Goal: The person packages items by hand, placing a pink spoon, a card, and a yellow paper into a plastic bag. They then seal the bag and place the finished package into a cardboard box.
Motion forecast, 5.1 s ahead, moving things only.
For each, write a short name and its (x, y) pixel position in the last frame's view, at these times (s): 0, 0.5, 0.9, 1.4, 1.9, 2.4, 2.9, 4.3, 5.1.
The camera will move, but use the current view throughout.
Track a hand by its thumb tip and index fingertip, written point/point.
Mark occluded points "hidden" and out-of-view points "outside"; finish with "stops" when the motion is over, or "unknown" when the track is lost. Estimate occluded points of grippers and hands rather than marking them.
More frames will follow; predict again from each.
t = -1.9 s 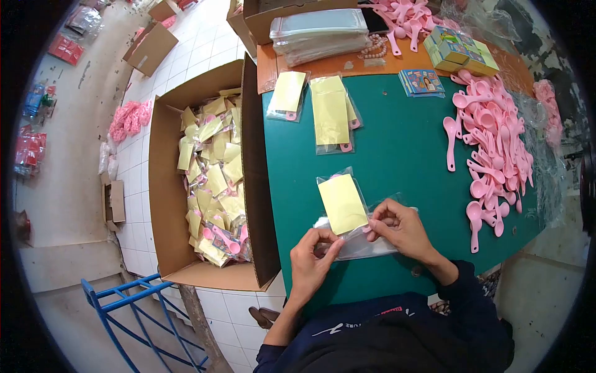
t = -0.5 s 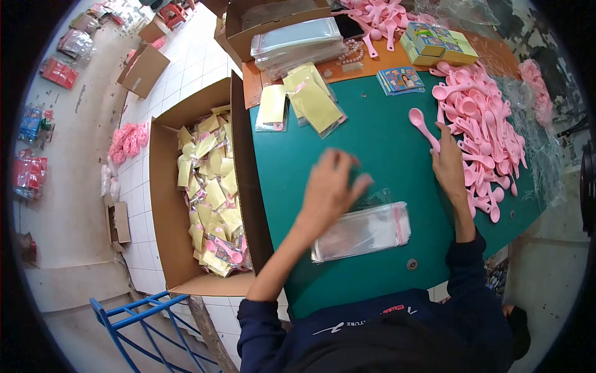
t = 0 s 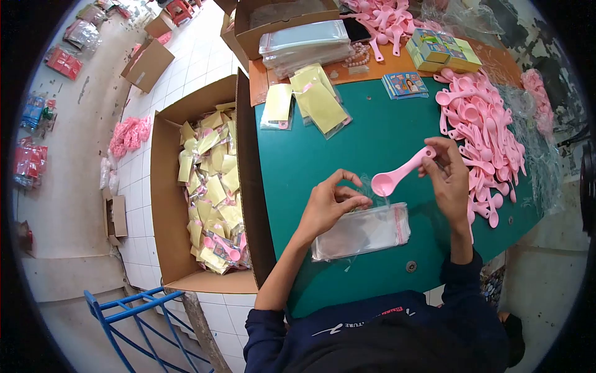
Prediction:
pink spoon: (402, 172) (401, 174) (387, 194) (385, 188) (360, 204) (334, 220) (345, 215) (355, 190) hidden
clear plastic bag: (356, 213) (355, 212) (356, 220) (358, 211) (352, 212) (344, 204) (353, 200) (361, 176) (339, 164)
picture card with yellow back: hidden hidden hidden hidden (396, 84) (404, 85) (386, 174) (356, 173) (339, 152)
left hand: (364, 197)/(359, 189) (365, 195)/(361, 178) (367, 192)/(370, 179) (353, 192)/(365, 188) (342, 194)/(359, 197) (328, 180)/(342, 182) (343, 181)/(351, 177) (327, 191)/(317, 162) (337, 204)/(322, 177)
right hand: (426, 159)/(428, 141) (423, 163)/(433, 148) (408, 173)/(415, 157) (402, 171)/(412, 156) (415, 91)/(403, 97) (419, 84)/(419, 77) (405, 165)/(398, 152) (378, 169)/(383, 164) (354, 210)/(349, 193)

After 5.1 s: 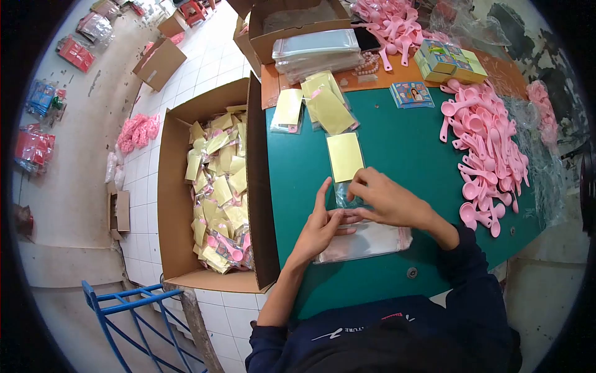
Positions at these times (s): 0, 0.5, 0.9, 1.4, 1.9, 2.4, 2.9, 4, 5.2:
pink spoon: hidden hidden (358, 189) (360, 190) (359, 189) (357, 191) (328, 145) stops
clear plastic bag: (346, 168) (347, 169) (348, 172) (345, 177) (340, 171) (338, 172) (317, 122) stops
picture card with yellow back: (346, 157) (346, 161) (347, 163) (343, 169) (339, 167) (338, 169) (316, 120) stops
pink spoon: hidden hidden hidden hidden hidden hidden hidden (453, 117) (401, 176)
clear plastic bag: hidden hidden hidden hidden hidden hidden (373, 233) (368, 231) (356, 224)
pink spoon: hidden hidden hidden hidden hidden hidden hidden (441, 108) (417, 124)
left hand: (342, 207)/(328, 180) (338, 203)/(329, 171) (338, 201)/(350, 193) (340, 208)/(337, 195) (340, 199)/(335, 199) (338, 196)/(332, 185) (372, 216)/(372, 199) (374, 218)/(374, 208) (363, 206)/(358, 189)
right hand: (358, 213)/(354, 197) (350, 228)/(352, 219) (468, 98)/(466, 85) (369, 196)/(370, 188) (365, 181)/(366, 181) (365, 181)/(359, 173) (444, 142)/(433, 133) (445, 135)/(449, 129) (428, 152)/(420, 140)

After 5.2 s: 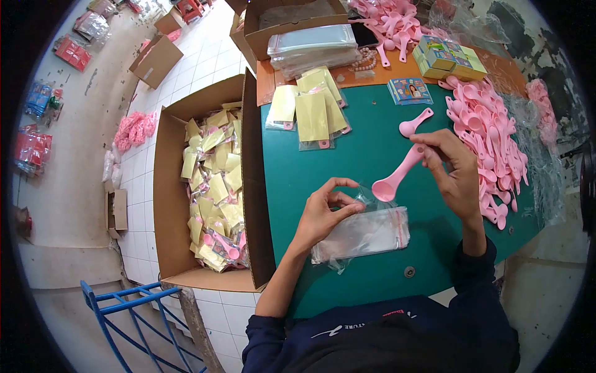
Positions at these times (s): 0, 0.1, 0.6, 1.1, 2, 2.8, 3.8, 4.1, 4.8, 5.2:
pink spoon: (399, 174) (393, 173) (385, 181) (375, 187) (320, 214) (320, 172) (335, 186) (338, 194) (358, 188) (356, 194)
clear plastic bag: (352, 224) (354, 222) (353, 226) (354, 213) (331, 190) (327, 155) (343, 169) (347, 177) (342, 171) (339, 182)
picture card with yellow back: hidden hidden (410, 90) (410, 90) (412, 90) (361, 121) (353, 155) (351, 161) (331, 159) (337, 173)
left hand: (360, 205)/(355, 187) (360, 205)/(355, 185) (359, 202)/(355, 183) (350, 193)/(355, 184) (316, 171)/(333, 174) (313, 127)/(326, 131) (345, 156)/(343, 126) (339, 172)/(321, 121) (321, 213)/(301, 179) (326, 231)/(314, 200)
right hand: (427, 151)/(418, 138) (424, 152)/(415, 140) (417, 157)/(409, 147) (401, 163)/(397, 156) (420, 88)/(429, 86) (382, 101)/(378, 92) (362, 156)/(362, 142) (355, 157)/(358, 150) (361, 195)/(359, 177) (344, 239)/(342, 227)

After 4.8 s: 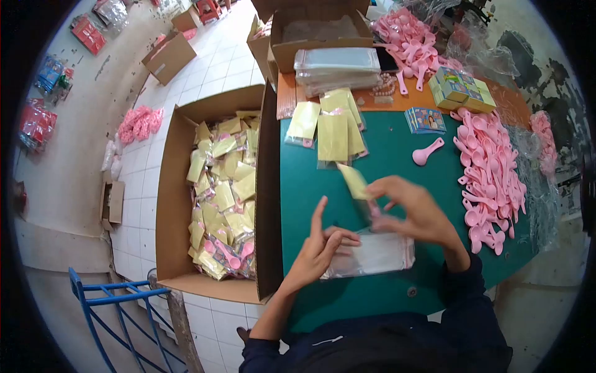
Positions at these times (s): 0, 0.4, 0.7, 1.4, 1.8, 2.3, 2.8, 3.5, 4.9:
pink spoon: (374, 211) (371, 216) (368, 220) (364, 227) (364, 235) (368, 236) (370, 237) (338, 182) (338, 182)
clear plastic bag: (363, 194) (356, 203) (357, 210) (353, 209) (352, 220) (353, 216) (353, 216) (318, 169) (318, 169)
picture card with yellow back: (354, 182) (354, 195) (356, 204) (353, 200) (350, 208) (352, 210) (352, 211) (316, 166) (316, 166)
pink spoon: (427, 151) (427, 151) (427, 151) (427, 151) (427, 151) (427, 151) (427, 151) (424, 166) (401, 213)
left hand: (339, 232)/(320, 198) (340, 249)/(330, 219) (350, 245)/(343, 213) (351, 242)/(362, 239) (338, 252)/(337, 232) (352, 248)/(347, 244) (351, 244)/(345, 230) (377, 240)/(376, 225) (378, 230)/(375, 211)
right hand: (380, 219)/(380, 202) (357, 258)/(356, 246) (359, 268)/(363, 260) (413, 227)/(412, 198) (373, 245)/(375, 236) (376, 234)/(378, 233) (377, 227)/(374, 217) (441, 164)/(436, 155) (413, 199)/(423, 185)

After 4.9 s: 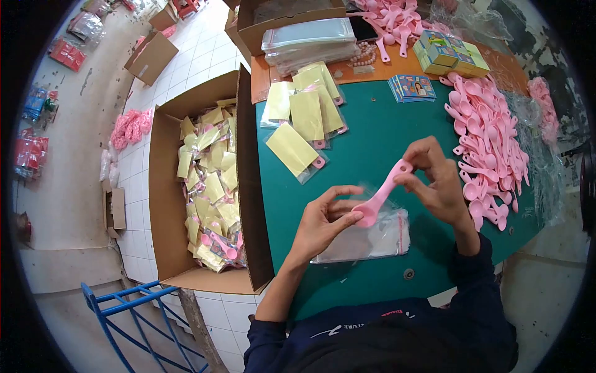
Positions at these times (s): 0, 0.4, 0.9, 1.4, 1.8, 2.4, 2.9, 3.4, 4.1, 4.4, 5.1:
pink spoon: (382, 194) (360, 222) (332, 231) (339, 224) (337, 229) (348, 236) (350, 227) (362, 208) (365, 208) (362, 215) (355, 226)
clear plastic bag: (359, 222) (358, 219) (340, 214) (348, 198) (350, 209) (360, 221) (363, 207) (344, 194) (348, 195) (345, 200) (339, 207)
picture card with yellow back: (413, 87) (413, 87) (412, 87) (407, 133) (389, 168) (367, 213) (358, 206) (333, 191) (341, 188) (340, 191) (336, 197)
picture card with yellow back: hidden hidden hidden (386, 126) (386, 140) stops
left hand: (361, 213)/(357, 191) (347, 202)/(361, 203) (311, 193)/(336, 196) (333, 184)/(350, 188) (334, 192)/(350, 194) (350, 214)/(350, 182) (320, 229)/(310, 184) (327, 226)/(314, 193) (328, 240)/(320, 210) (334, 243)/(325, 212) (338, 240)/(349, 226)
right hand: (396, 176)/(406, 159) (394, 206)/(386, 179) (419, 83)/(427, 79) (424, 120)/(424, 112) (406, 160)/(410, 151) (377, 215)/(376, 200) (384, 204)/(396, 193) (365, 230)/(362, 205) (367, 252)/(365, 245) (360, 260)/(360, 249) (513, 105)/(513, 101)

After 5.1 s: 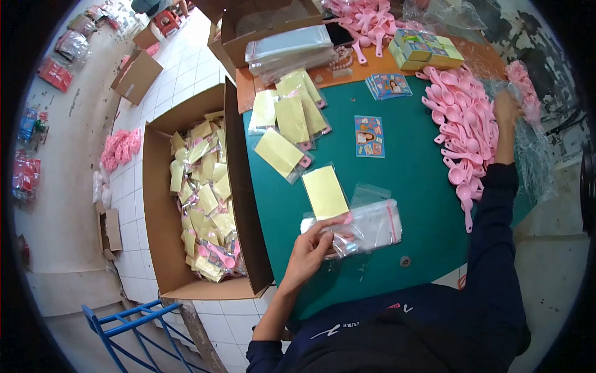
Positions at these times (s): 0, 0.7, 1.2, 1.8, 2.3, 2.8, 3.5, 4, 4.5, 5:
pink spoon: (346, 218) (348, 219) (347, 214) (308, 152) hidden hidden hidden hidden hidden hidden
clear plastic bag: (330, 203) (330, 206) (326, 198) (289, 136) stops
picture card with yellow back: (325, 193) (326, 198) (324, 193) (288, 134) stops
picture card with yellow back: (369, 136) (369, 136) (369, 136) (367, 135) (386, 149) (386, 149) (386, 149) (386, 149) (386, 149) (381, 150)
clear plastic bag: hidden hidden hidden (351, 229) (346, 226) (357, 225) (346, 219) (343, 226) (370, 211) (333, 200)
pink spoon: hidden hidden hidden hidden hidden (426, 97) (373, 164) (367, 181) (386, 174) (319, 205)
left hand: (331, 233)/(341, 219) (331, 245)/(326, 238) (323, 228)/(317, 224) (308, 183)/(296, 157) (351, 209)/(353, 187) (360, 209)/(349, 182) (354, 207)/(338, 179) (352, 210)/(344, 183) (363, 172)/(371, 164) (295, 140)/(320, 139)
right hand: (490, 89)/(489, 85) (357, 226)/(355, 220) (352, 208)/(356, 205) (363, 141)/(369, 114) (420, 122)/(416, 104) (425, 112)/(423, 107) (387, 133)/(398, 123) (371, 152)/(382, 137) (417, 140)/(416, 130) (390, 164)/(392, 139)

